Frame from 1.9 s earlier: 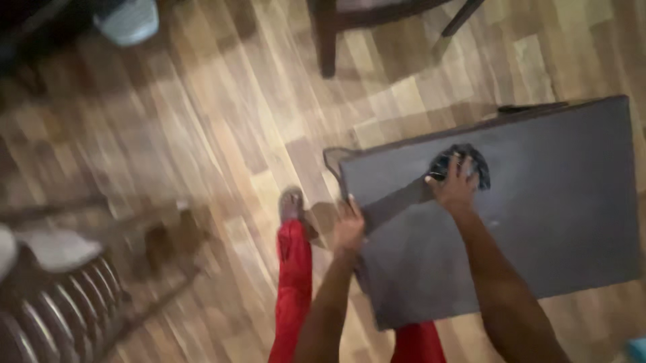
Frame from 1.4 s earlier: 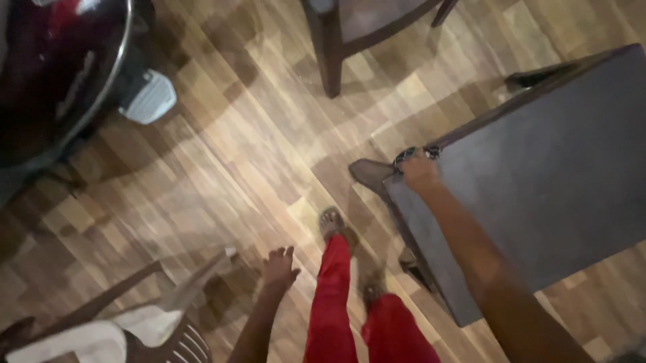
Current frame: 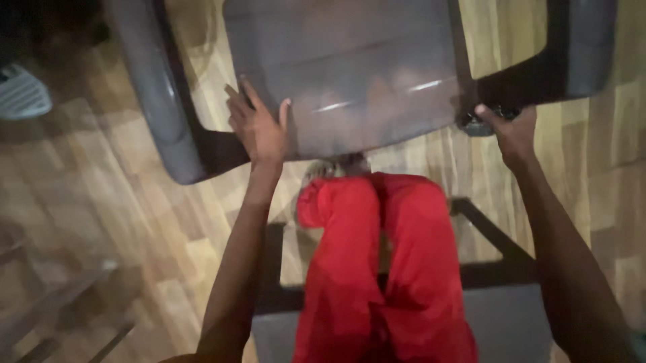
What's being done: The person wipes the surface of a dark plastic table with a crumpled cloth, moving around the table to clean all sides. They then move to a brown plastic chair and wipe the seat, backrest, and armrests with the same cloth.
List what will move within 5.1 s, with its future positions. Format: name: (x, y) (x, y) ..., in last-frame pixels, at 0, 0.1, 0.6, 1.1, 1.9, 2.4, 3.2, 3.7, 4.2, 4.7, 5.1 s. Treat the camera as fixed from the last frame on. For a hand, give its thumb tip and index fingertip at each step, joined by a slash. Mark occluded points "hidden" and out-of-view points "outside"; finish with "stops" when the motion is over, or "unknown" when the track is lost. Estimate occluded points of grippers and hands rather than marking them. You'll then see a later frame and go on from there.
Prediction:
dark checked cloth: (487, 121) (487, 124) (496, 110) (540, 98) (519, 169) (467, 164) (417, 20) outside outside (397, 22) (282, 52)
brown plastic armchair: (343, 50) (347, 53) (378, 38) (385, 75) (363, 107) (363, 91) (364, 66) stops
left hand: (290, 103)/(248, 79) (290, 99)/(241, 78) (258, 84)/(255, 70) (253, 100)/(251, 86) (240, 111)/(233, 109) (257, 94)/(251, 85) (310, 47)/(297, 29) (310, 43)/(297, 23) (311, 42)/(298, 25) (295, 38)/(278, 27) (260, 23)/(255, 24)
right hand: (479, 110)/(494, 93) (481, 109)/(493, 95) (489, 85)/(497, 79) (530, 79)/(545, 71) (514, 147)/(520, 151) (473, 171)/(478, 147) (394, 20)/outside (398, 2)/outside (303, 2)/outside (408, 38)/(406, 21) (284, 56)/(279, 41)

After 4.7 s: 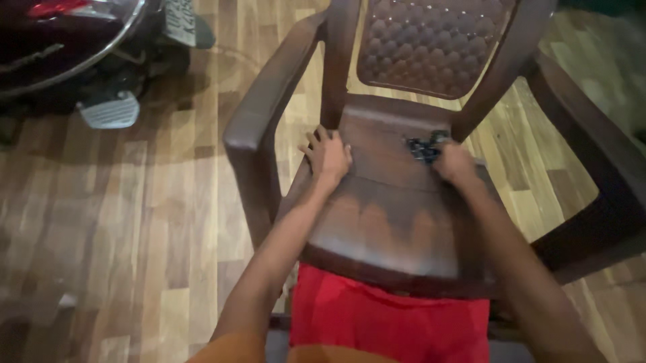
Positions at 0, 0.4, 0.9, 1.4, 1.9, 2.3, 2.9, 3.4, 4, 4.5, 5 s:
dark checked cloth: (428, 147) (332, 154) (461, 158) (320, 167) (453, 170) (345, 167) (466, 157) (351, 177) (348, 174) (483, 247) (480, 207)
left hand: (346, 146)/(332, 135) (320, 131)/(314, 131) (329, 141)/(321, 138) (316, 126)/(310, 133) (338, 137)/(326, 138) (336, 130)/(327, 135) (348, 144)/(333, 138) (332, 189)/(345, 171) (326, 191)/(325, 173) (455, 258)/(479, 230) (483, 230)/(480, 220)
right hand: (437, 160)/(435, 148) (333, 158)/(330, 146) (460, 165)/(464, 155) (320, 164)/(313, 152) (459, 178)/(462, 172) (351, 174)/(348, 160) (469, 168)/(473, 162) (336, 198)/(331, 184) (335, 192)/(332, 172) (475, 259)/(474, 240) (493, 230)/(504, 203)

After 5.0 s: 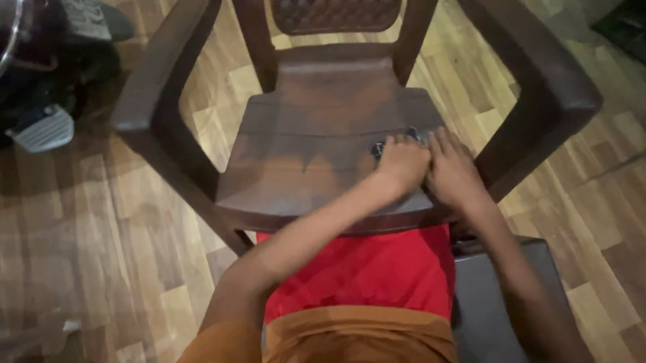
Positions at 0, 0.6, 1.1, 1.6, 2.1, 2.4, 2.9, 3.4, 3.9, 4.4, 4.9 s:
dark checked cloth: (412, 143) (404, 129) (426, 207) (276, 231) (188, 231) (121, 175) (164, 216) (132, 165) (182, 211) (155, 150) (166, 168)
left hand: (418, 165)/(414, 157) (392, 147)/(391, 134) (411, 229)/(405, 212) (267, 248)/(258, 239) (193, 242)/(168, 226) (132, 187)/(87, 170) (165, 212)/(149, 197) (118, 176)/(94, 161) (156, 216)/(150, 204) (124, 157)/(108, 144) (146, 180)/(129, 171)
right hand: (427, 163)/(434, 133) (407, 141)/(409, 118) (438, 225)/(431, 192) (288, 253)/(267, 212) (211, 230)/(183, 214) (153, 179)/(103, 165) (183, 233)/(158, 212) (155, 143)/(120, 142) (201, 192)/(179, 191) (174, 130)/(157, 126) (173, 133)/(155, 128)

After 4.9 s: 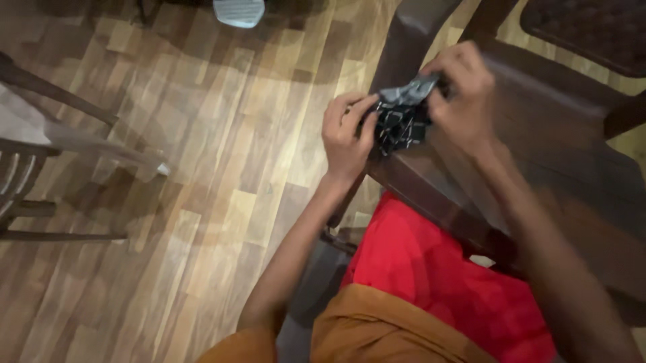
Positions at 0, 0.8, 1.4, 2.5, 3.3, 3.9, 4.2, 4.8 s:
dark checked cloth: (403, 113) (397, 122) (374, 149) outside outside (563, 287) (461, 222) (580, 261)
left hand: (373, 112)/(372, 97) (370, 127)/(370, 105) (361, 159)/(364, 148) outside outside (562, 269)/(587, 265) (443, 208)/(458, 203) (422, 148)/(427, 140)
right hand: (433, 84)/(428, 71) (415, 100)/(413, 80) (392, 168)/(390, 150) outside (635, 331)/outside (536, 282)/(570, 279) (459, 247)/(478, 229) (619, 279)/(611, 256)

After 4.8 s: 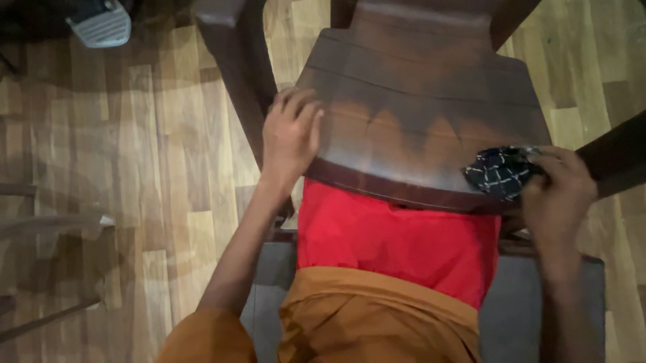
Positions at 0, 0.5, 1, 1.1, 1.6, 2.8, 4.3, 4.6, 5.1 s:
dark checked cloth: (502, 170) (345, 126) (474, 97) (415, 85) (393, 79) outside outside outside outside
left hand: (324, 118)/(326, 107) (318, 116)/(330, 97) (336, 64)/(321, 52) (331, 54)/(321, 51) (340, 62)/(315, 58) outside outside outside outside
right hand: (535, 175)/(524, 157) (364, 139)/(366, 127) (475, 98)/(471, 94) (412, 93)/(408, 82) (381, 94)/(388, 72) outside outside outside outside

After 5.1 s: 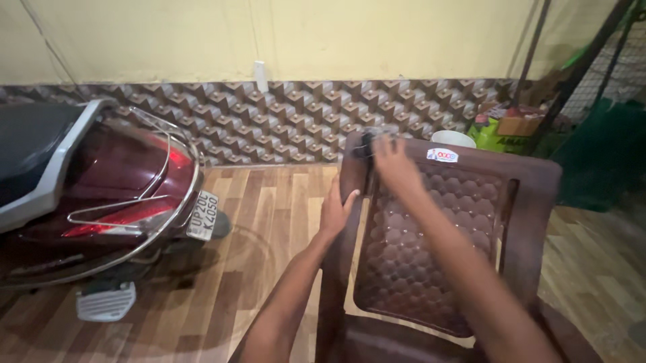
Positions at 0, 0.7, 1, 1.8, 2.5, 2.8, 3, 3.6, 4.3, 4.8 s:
dark checked cloth: (371, 144) (331, 173) (387, 146) (356, 177) (428, 166) (400, 190) (430, 199) (535, 193) (405, 186) (496, 205)
left hand: (356, 192)/(337, 174) (337, 187)/(341, 195) (347, 189)/(340, 188) (361, 198)/(336, 187) (366, 201)/(333, 189) (366, 202)/(335, 191) (381, 214)/(364, 187) (407, 254)/(382, 231) (409, 265)/(392, 234) (408, 273)/(392, 240)
right hand: (384, 165)/(379, 146) (349, 182)/(334, 171) (393, 166)/(386, 152) (372, 186)/(357, 173) (436, 180)/(437, 168) (412, 206)/(410, 193) (442, 212)/(437, 201) (531, 207)/(539, 192) (413, 203)/(407, 190) (488, 219)/(494, 204)

